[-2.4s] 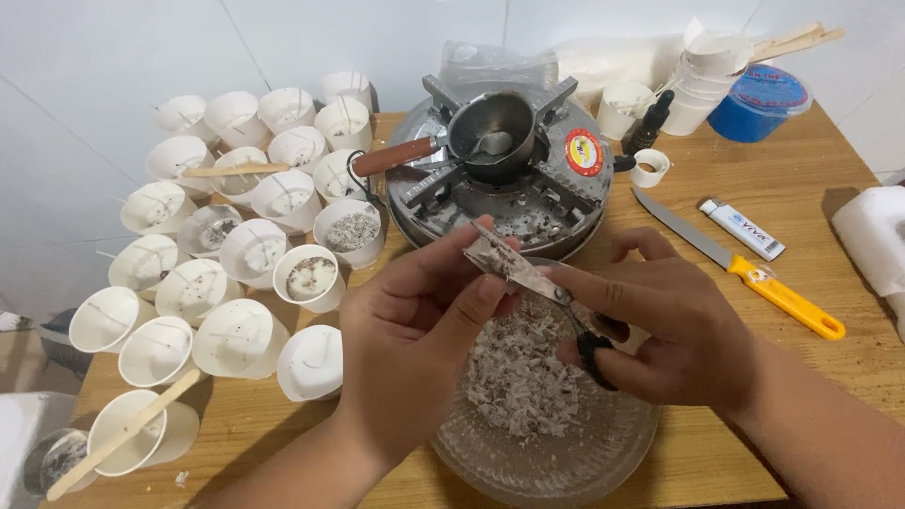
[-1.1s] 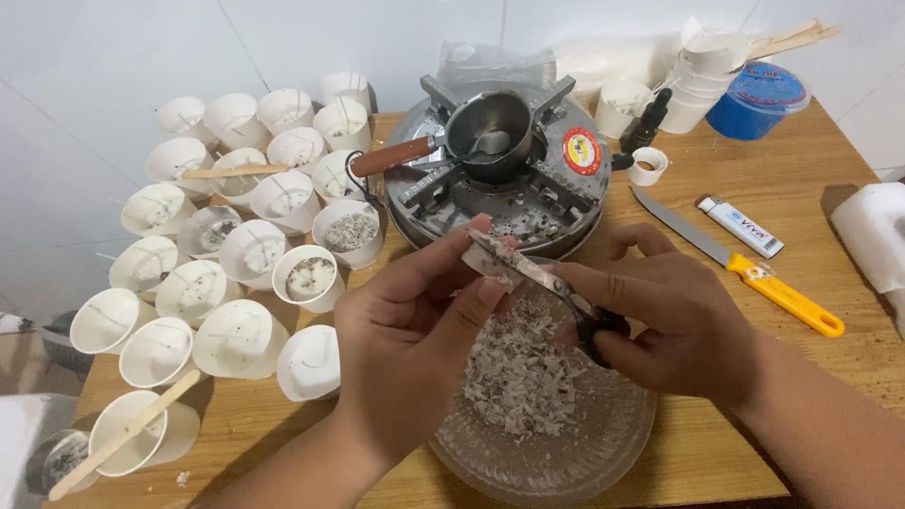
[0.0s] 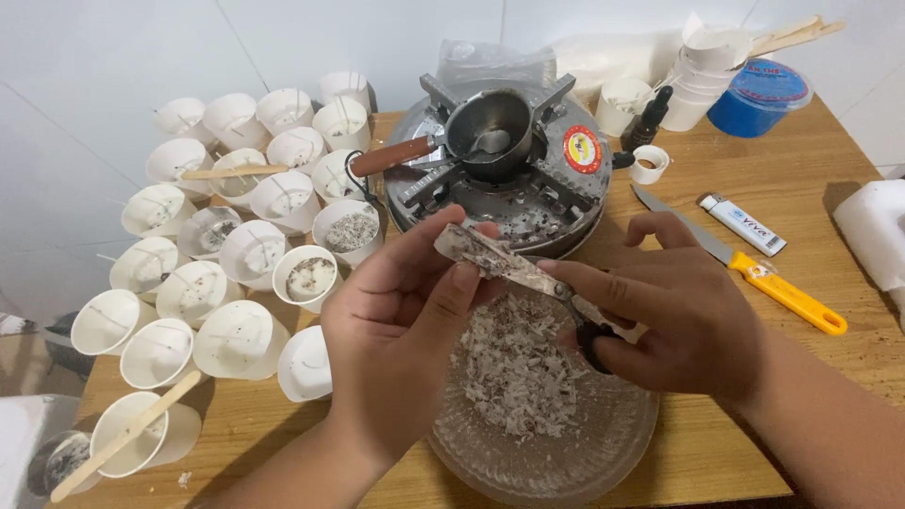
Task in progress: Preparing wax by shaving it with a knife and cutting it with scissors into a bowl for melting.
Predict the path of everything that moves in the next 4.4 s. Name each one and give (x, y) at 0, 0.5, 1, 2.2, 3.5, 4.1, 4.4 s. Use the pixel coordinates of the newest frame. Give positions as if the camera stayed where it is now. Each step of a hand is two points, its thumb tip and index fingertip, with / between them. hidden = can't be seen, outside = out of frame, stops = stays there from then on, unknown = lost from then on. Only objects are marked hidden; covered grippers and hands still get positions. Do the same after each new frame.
speckled white wax piece: (464, 247) (455, 244) (460, 250) (472, 254) (486, 262) stops
left hand: (464, 273)/(458, 217) (456, 271)/(447, 215) (460, 275)/(457, 221) (473, 278)/(466, 219) (491, 291)/(479, 225) stops
right hand: (586, 316)/(549, 269) (592, 320)/(554, 266) (570, 336)/(549, 275) (575, 319)/(548, 273) (572, 341)/(548, 279) (570, 341)/(548, 274) (573, 322)/(548, 270)

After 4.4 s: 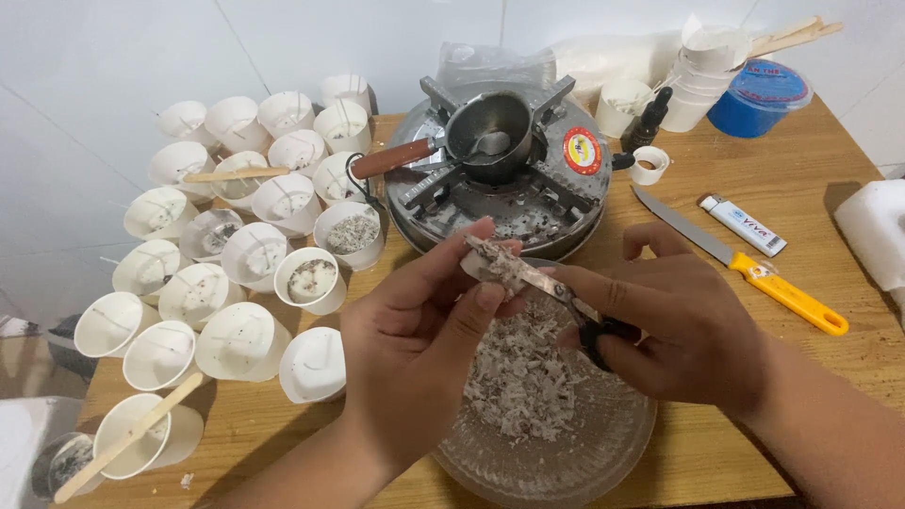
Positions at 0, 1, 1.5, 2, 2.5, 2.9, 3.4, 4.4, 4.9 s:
black-handled scissors: (561, 293) (565, 289) (563, 298) (562, 296) (565, 304) (565, 302) (563, 301) (569, 301) (608, 297)
speckled white wax piece: (485, 264) (469, 250) (472, 258) (470, 256) (481, 269) (486, 272) (485, 273) (493, 280) (495, 263)
left hand: (492, 291)/(483, 225) (468, 277)/(461, 226) (476, 285)/(463, 229) (473, 281)/(463, 227) (484, 296)/(470, 234) (487, 303)/(470, 244) (487, 301)/(467, 240) (496, 310)/(488, 248) (501, 299)/(488, 238)
right hand: (573, 323)/(548, 272) (582, 331)/(550, 272) (583, 320)/(553, 272) (577, 321)/(551, 271) (573, 338)/(553, 276) (572, 331)/(551, 275) (571, 325)/(553, 273) (572, 319)/(559, 268) (615, 330)/(585, 279)

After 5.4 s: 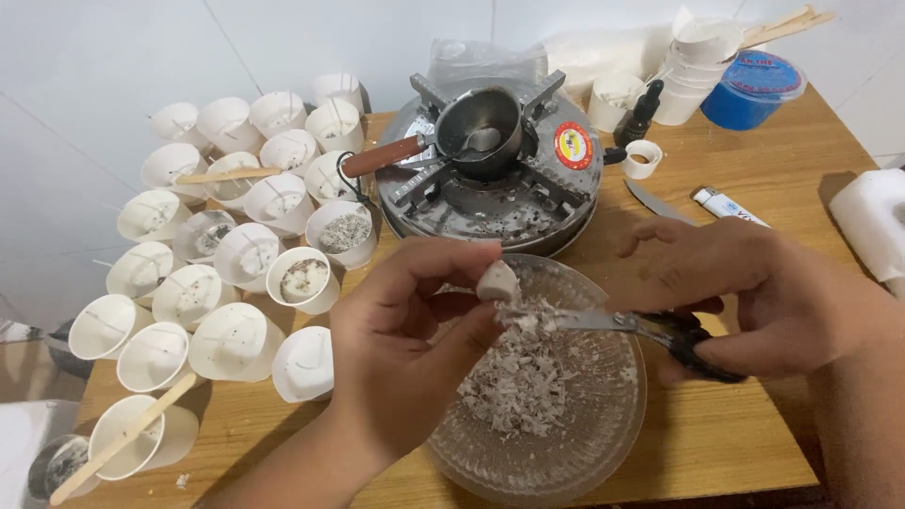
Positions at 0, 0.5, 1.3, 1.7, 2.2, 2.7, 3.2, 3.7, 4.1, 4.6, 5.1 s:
black-handled scissors: (622, 321) (636, 334) (665, 302) (742, 352) (805, 352) (592, 279) (576, 268) (569, 302) (567, 297) (566, 316) (567, 320)
speckled white wax piece: (496, 281) (467, 264) (508, 287) (508, 290) (520, 306) (472, 269) (463, 254) (475, 288) (486, 282) (497, 301) (502, 312)
left hand: (500, 309)/(489, 255) (483, 284)/(453, 249) (513, 304)/(507, 287) (516, 308)/(514, 280) (519, 314)/(521, 289) (464, 279)/(447, 243) (459, 264)/(457, 228) (506, 321)/(462, 281) (503, 311)/(487, 273) (512, 323)/(466, 279) (515, 343)/(438, 359)
right hand: (657, 373)/(589, 315) (679, 370)/(617, 322) (708, 308)/(668, 251) (813, 383)/(743, 409) (902, 377)/(821, 418) (571, 336)/(552, 274) (556, 327)/(550, 258) (551, 343)/(539, 288) (557, 350)/(544, 287) (561, 364)/(562, 307) (557, 353)/(569, 310)

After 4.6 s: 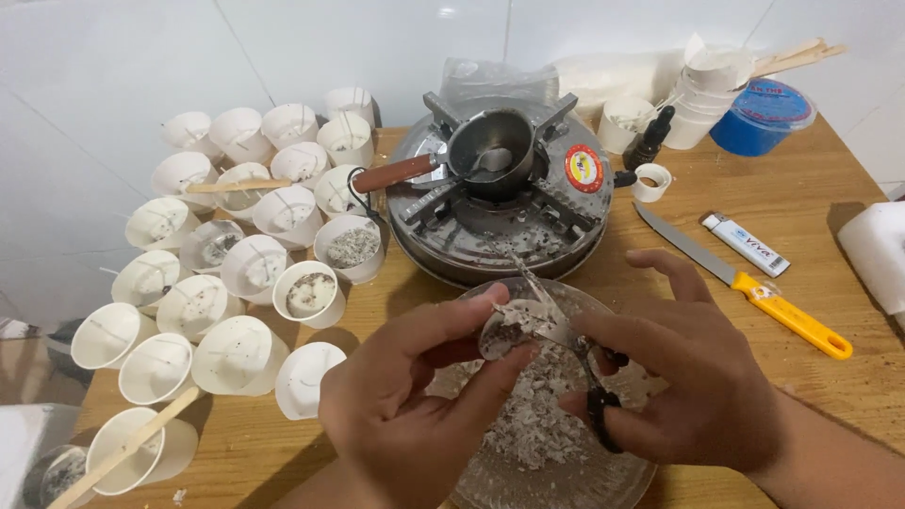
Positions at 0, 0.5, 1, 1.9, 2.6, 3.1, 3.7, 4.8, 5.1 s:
speckled white wax piece: (511, 329) (515, 341) (515, 341) (519, 344) (511, 336) (502, 332) (497, 323) (502, 325) (494, 320)
left hand: (525, 353)/(479, 307) (527, 373)/(450, 389) (522, 375)/(455, 417) (528, 376)/(458, 423) (523, 363)/(455, 400) (510, 352)/(445, 403) (507, 346)/(450, 386) (507, 350)/(436, 397) (503, 347)/(432, 384)
right hand: (570, 392)/(573, 335) (566, 381)/(580, 338) (565, 401)/(568, 346) (568, 388)/(572, 351) (565, 390)/(575, 345) (567, 370)/(581, 350) (559, 382)/(580, 363) (558, 394)/(569, 357) (558, 377)/(606, 383)

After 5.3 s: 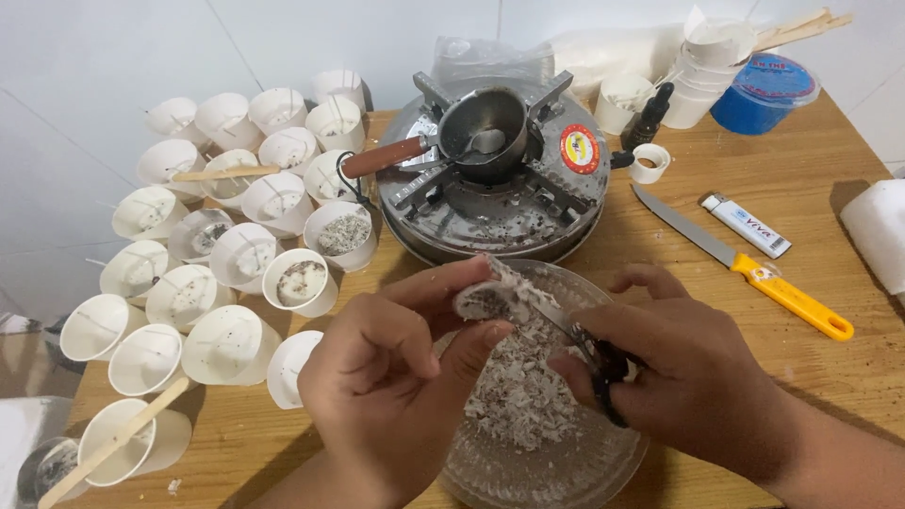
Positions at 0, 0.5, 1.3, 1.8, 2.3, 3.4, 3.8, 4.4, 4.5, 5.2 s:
speckled white wax piece: (484, 301) (483, 299) (487, 301) (489, 298) (488, 293) (492, 292) stops
left hand: (494, 333)/(423, 364) (491, 329)/(422, 362) (487, 328)/(439, 367) (483, 325)/(439, 350) (481, 322)/(441, 337) (486, 318)/(451, 269) (491, 318)/(480, 265) (503, 326)/(474, 243) (501, 326)/(466, 238) (504, 324)/(484, 250)
right hand: (555, 363)/(576, 350) (560, 348)/(579, 340) (556, 363)/(577, 344) (554, 365)/(579, 346) (567, 342)/(584, 342) (567, 347)/(592, 347) (564, 348)/(585, 336) stops

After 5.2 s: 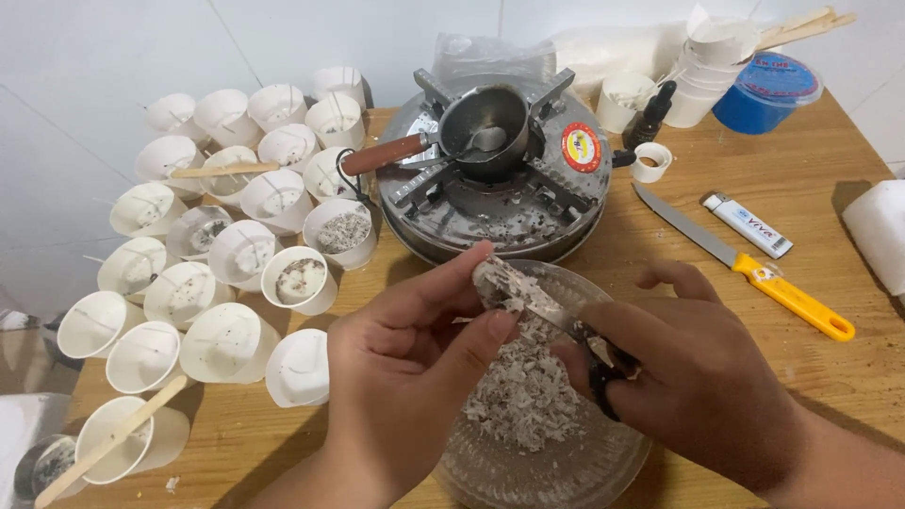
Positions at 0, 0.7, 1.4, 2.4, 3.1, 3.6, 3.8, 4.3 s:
speckled white wax piece: (496, 287) (496, 288) (499, 292) (504, 294) (505, 306) (504, 305) stops
left hand: (505, 323)/(485, 249) (502, 323)/(488, 246) (505, 327)/(495, 252) (506, 326)/(504, 261) (505, 329)/(506, 268) (503, 329)/(511, 271) (499, 326)/(507, 267) (493, 321)/(505, 261)
right hand: (566, 345)/(587, 337) (570, 338)/(596, 334) (564, 344)/(605, 353) (564, 342)/(607, 352) (559, 356)/(583, 340) (558, 360)/(589, 344) (566, 344)/(597, 345) (568, 336)/(598, 341)

